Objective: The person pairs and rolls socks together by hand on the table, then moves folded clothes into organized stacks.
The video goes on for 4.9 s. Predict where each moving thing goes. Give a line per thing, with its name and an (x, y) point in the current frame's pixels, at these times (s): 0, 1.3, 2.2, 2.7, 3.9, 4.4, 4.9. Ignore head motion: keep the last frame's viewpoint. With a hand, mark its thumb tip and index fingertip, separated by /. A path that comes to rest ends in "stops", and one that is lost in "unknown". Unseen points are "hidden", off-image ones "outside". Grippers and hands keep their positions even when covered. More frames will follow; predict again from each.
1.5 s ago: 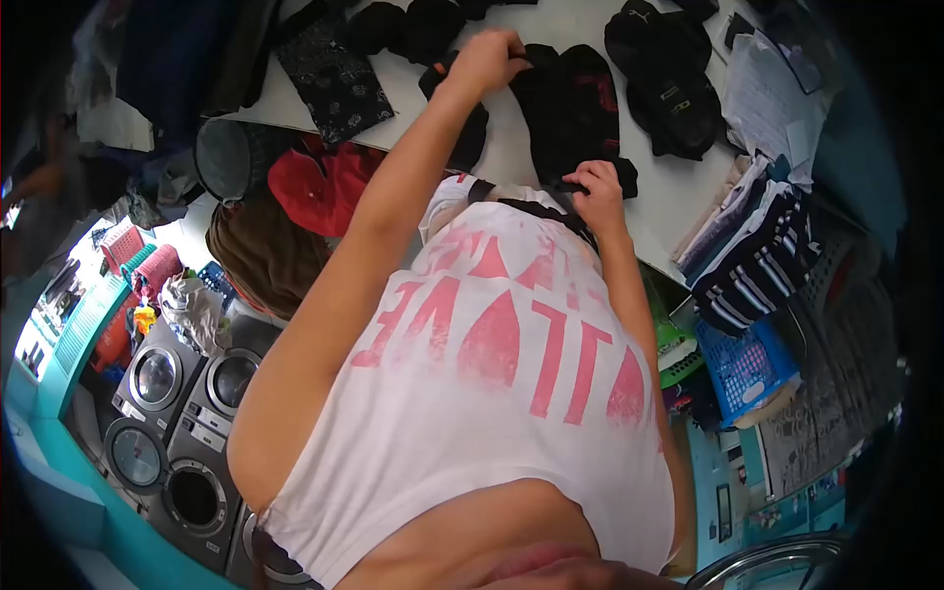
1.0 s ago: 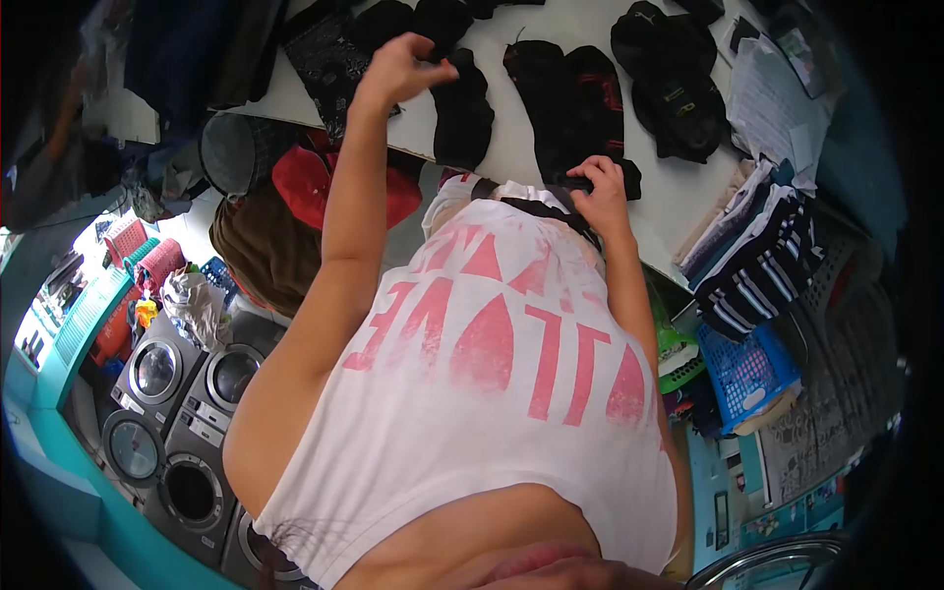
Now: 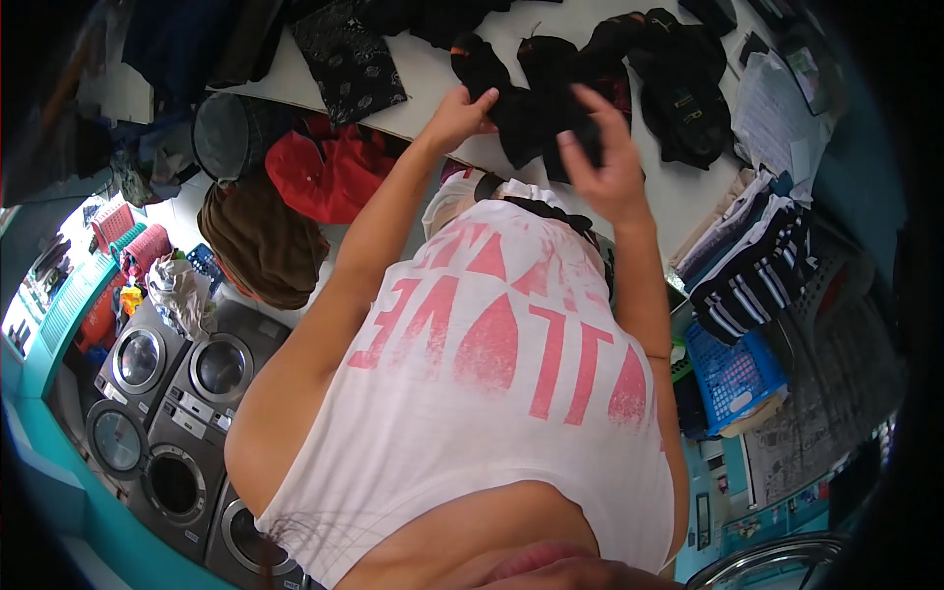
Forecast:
pair of black socks with orange tag: (512, 106) (498, 113) (620, 147) (600, 141) (587, 103) (595, 102) (572, 90)
left hand: (493, 89)/(492, 96) (484, 81)/(478, 62) (597, 123)/(596, 116) (590, 130)/(615, 114) (582, 114)/(564, 90) (576, 124)/(563, 100) (542, 81)/(521, 44)
right hand: (567, 134)/(581, 112) (531, 186)/(525, 167) (653, 146)/(675, 126) (638, 145)/(635, 124) (598, 147)/(613, 120) (605, 130)/(638, 126) (607, 120)/(617, 116)

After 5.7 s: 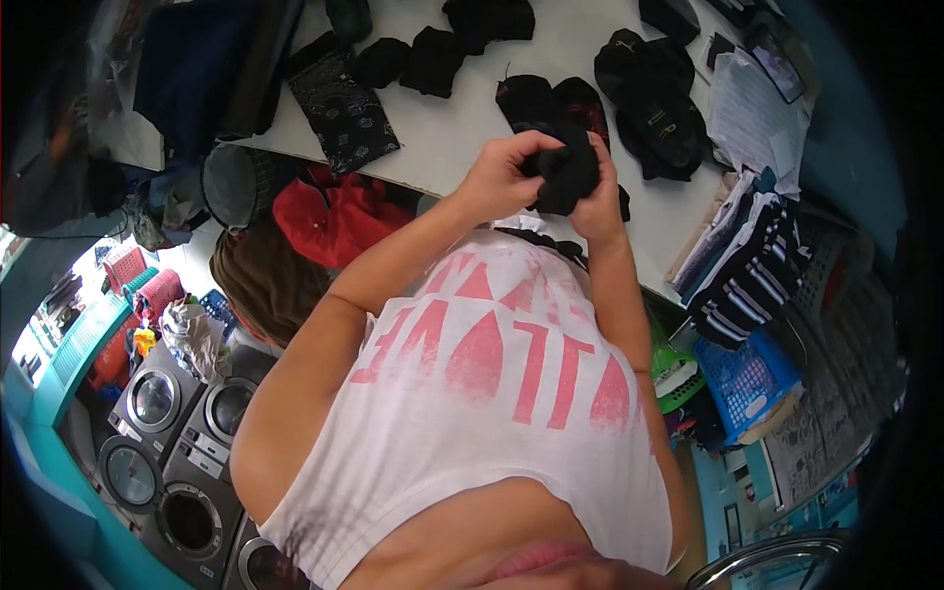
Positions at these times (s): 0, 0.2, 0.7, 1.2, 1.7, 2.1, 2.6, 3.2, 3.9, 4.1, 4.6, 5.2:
pair of black socks with orange tag: (565, 165) (586, 160) (582, 160) (528, 178) (472, 75) (415, 18) stops
long black sock with orange tag: hidden hidden hidden hidden hidden hidden (676, 147) (584, 184) (525, 162) (535, 158) (499, 165) (520, 172)
black ankle sock with green-yellow lettering: (656, 118) (656, 118) (656, 118) (656, 118) (656, 118) (654, 109) (591, 131) (580, 133) (580, 133) (582, 129) (580, 117) (580, 117)
left hand: (558, 181)/(563, 154) (572, 169)/(570, 144) (570, 193)/(575, 162) (502, 176)/(519, 159) (484, 97)/(461, 62) (532, 75)/(542, 29) (554, 111)/(574, 100) (555, 199)/(552, 183) (487, 106)/(476, 86) (499, 135)/(505, 118) (439, 161)/(441, 138) (471, 112)/(474, 120)
right hand: (537, 186)/(557, 138) (579, 179)/(589, 136) (597, 147)/(587, 141) (536, 165)/(546, 161) (629, 122)/(665, 107) (647, 160)/(642, 150) (664, 153)/(683, 147) (574, 210)/(588, 183) (546, 214)/(571, 185) (551, 183)/(594, 151) (542, 194)/(550, 184) (598, 178)/(598, 171)

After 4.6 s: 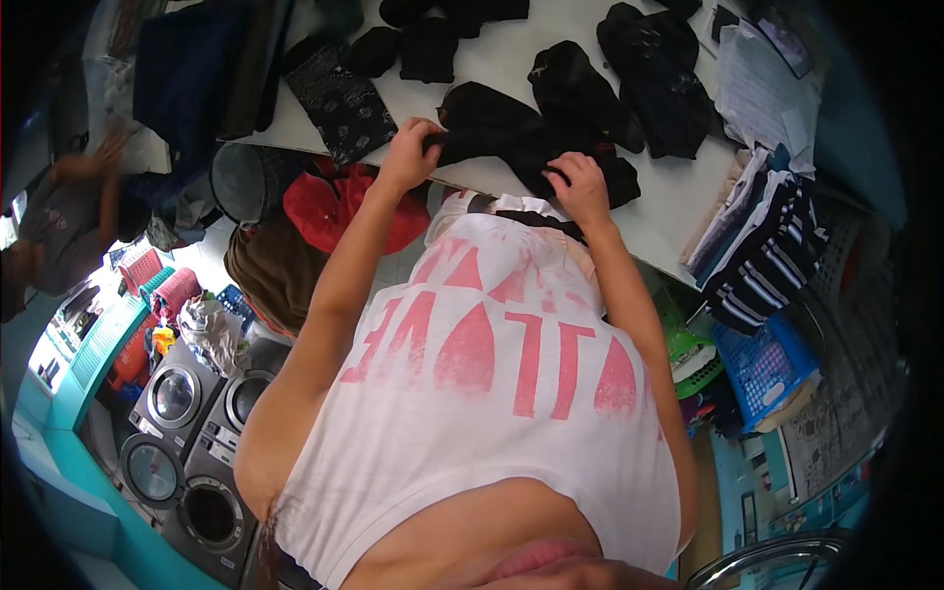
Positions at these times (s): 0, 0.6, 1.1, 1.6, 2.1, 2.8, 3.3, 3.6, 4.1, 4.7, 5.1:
long black sock: (499, 115) (499, 115) (499, 115) (499, 115) (499, 115) (499, 115) (499, 115) (499, 115) (499, 115) (516, 141) (523, 144)
long black sock with orange tag: (501, 147) (522, 153) (552, 167) (558, 176) (558, 176) (522, 166) (526, 161) (528, 157) (518, 142) (518, 142) (527, 144)
left hand: (439, 147)/(441, 123) (467, 95)/(471, 103) (540, 164)/(533, 153) (531, 168)/(518, 160) (537, 172)/(533, 160) (493, 171)/(486, 137) (480, 119)/(477, 106) (464, 151)/(467, 137) (451, 120)/(464, 112) (483, 114)/(459, 88) (485, 134)/(492, 117)
right hand: (546, 176)/(554, 164) (604, 157)/(604, 150) (579, 168)/(585, 162) (589, 161)/(565, 158) (574, 173)/(564, 160) (587, 202)/(580, 160) (586, 186)/(585, 189) (584, 181)/(579, 183) (564, 198)/(566, 186) (570, 189)/(570, 185) (546, 190)/(556, 163)

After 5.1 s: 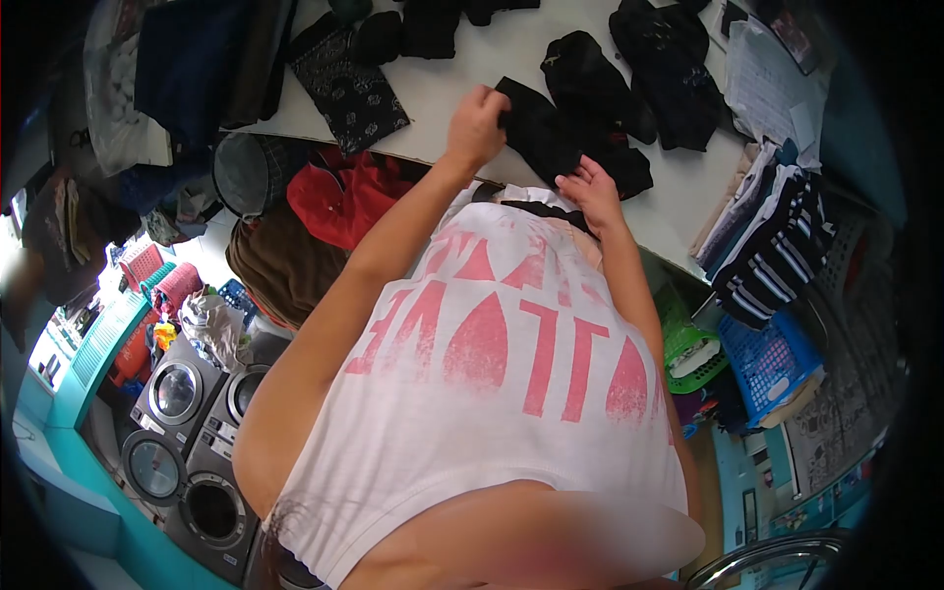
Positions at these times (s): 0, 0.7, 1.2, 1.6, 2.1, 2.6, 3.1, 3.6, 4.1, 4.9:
long black sock: (540, 130) (544, 133) (549, 132) (562, 142) (555, 140) (584, 135) (614, 150) (612, 138) (579, 192) outside
long black sock with orange tag: (540, 133) (544, 135) (549, 134) (562, 143) (552, 142) (578, 136) (606, 147) (607, 138) (574, 193) outside
left hand: (498, 122)/(505, 105) (512, 125)/(515, 114) (520, 133)/(517, 115) (540, 133)/(532, 119) (544, 128)/(537, 125) (561, 150)/(558, 126) (585, 177)/(595, 152) (582, 144)/(585, 128) (556, 179)/(565, 175) (502, 6)/outside
right hand: (559, 179)/(568, 153) (558, 171)/(568, 180) (567, 161)/(575, 144) (573, 149)/(566, 141) (553, 157)/(548, 139) (577, 152)/(583, 112) (606, 140)/(614, 120) (605, 129)/(605, 113) (587, 184)/(584, 159) (621, 146)/(642, 127)

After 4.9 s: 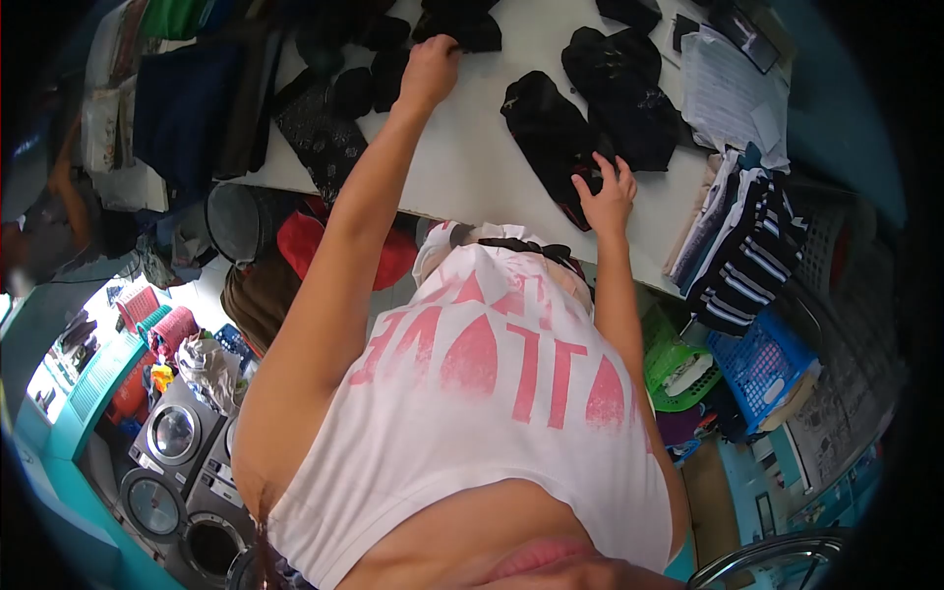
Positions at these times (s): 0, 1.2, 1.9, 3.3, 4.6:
long black sock: (457, 32) (473, 14) stops
long black sock with orange tag: (457, 34) (473, 14) stops
black ankle sock with green-yellow lettering: (550, 130) (482, 140) (463, 137) (487, 138) (497, 138)
black ankle sock with green-yellow lettering: (631, 108) (650, 166) (632, 195) (485, 132) (498, 136)
left hand: (460, 56)/(454, 41) (410, 126)/(402, 116) (568, 203)/(577, 185) (406, 149)/(431, 138) (472, 154)/(461, 136)
right hand: (580, 177)/(599, 157) (676, 198)/(694, 186) (718, 208)/(697, 177) (561, 164)/(540, 153) (511, 176)/(529, 179)

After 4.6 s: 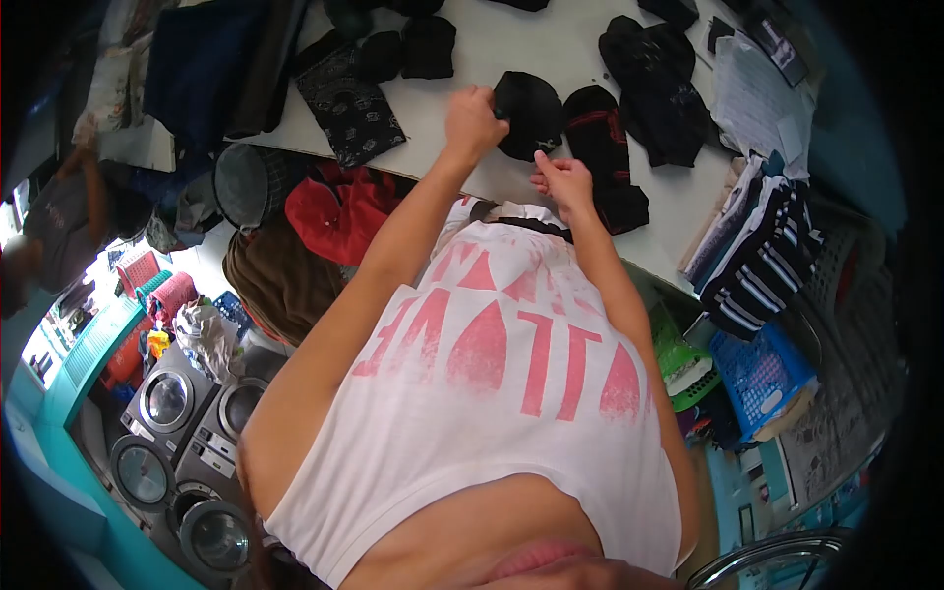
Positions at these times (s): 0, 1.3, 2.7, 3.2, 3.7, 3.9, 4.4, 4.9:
black ankle sock with green-yellow lettering: (527, 115) (524, 124) (546, 149) (598, 151) (545, 168) (516, 162) (444, 173) (390, 206)
black ankle sock with green-yellow lettering: (527, 114) (524, 121) (547, 146) (598, 148) (545, 166) (517, 159) (444, 172) (389, 206)
left hand: (500, 128)/(490, 109) (522, 118)/(518, 98) (542, 160)/(543, 122) (565, 162)/(588, 127) (508, 176)/(491, 157) (480, 175)/(464, 169) (417, 204)/(443, 166) (350, 228)/(356, 210)
right hand: (537, 154)/(554, 160) (562, 129)/(555, 124) (540, 171)/(541, 131) (621, 168)/(606, 130) (506, 201)/(522, 139) (535, 163)/(521, 118) (439, 187)/(442, 139) (399, 224)/(380, 207)

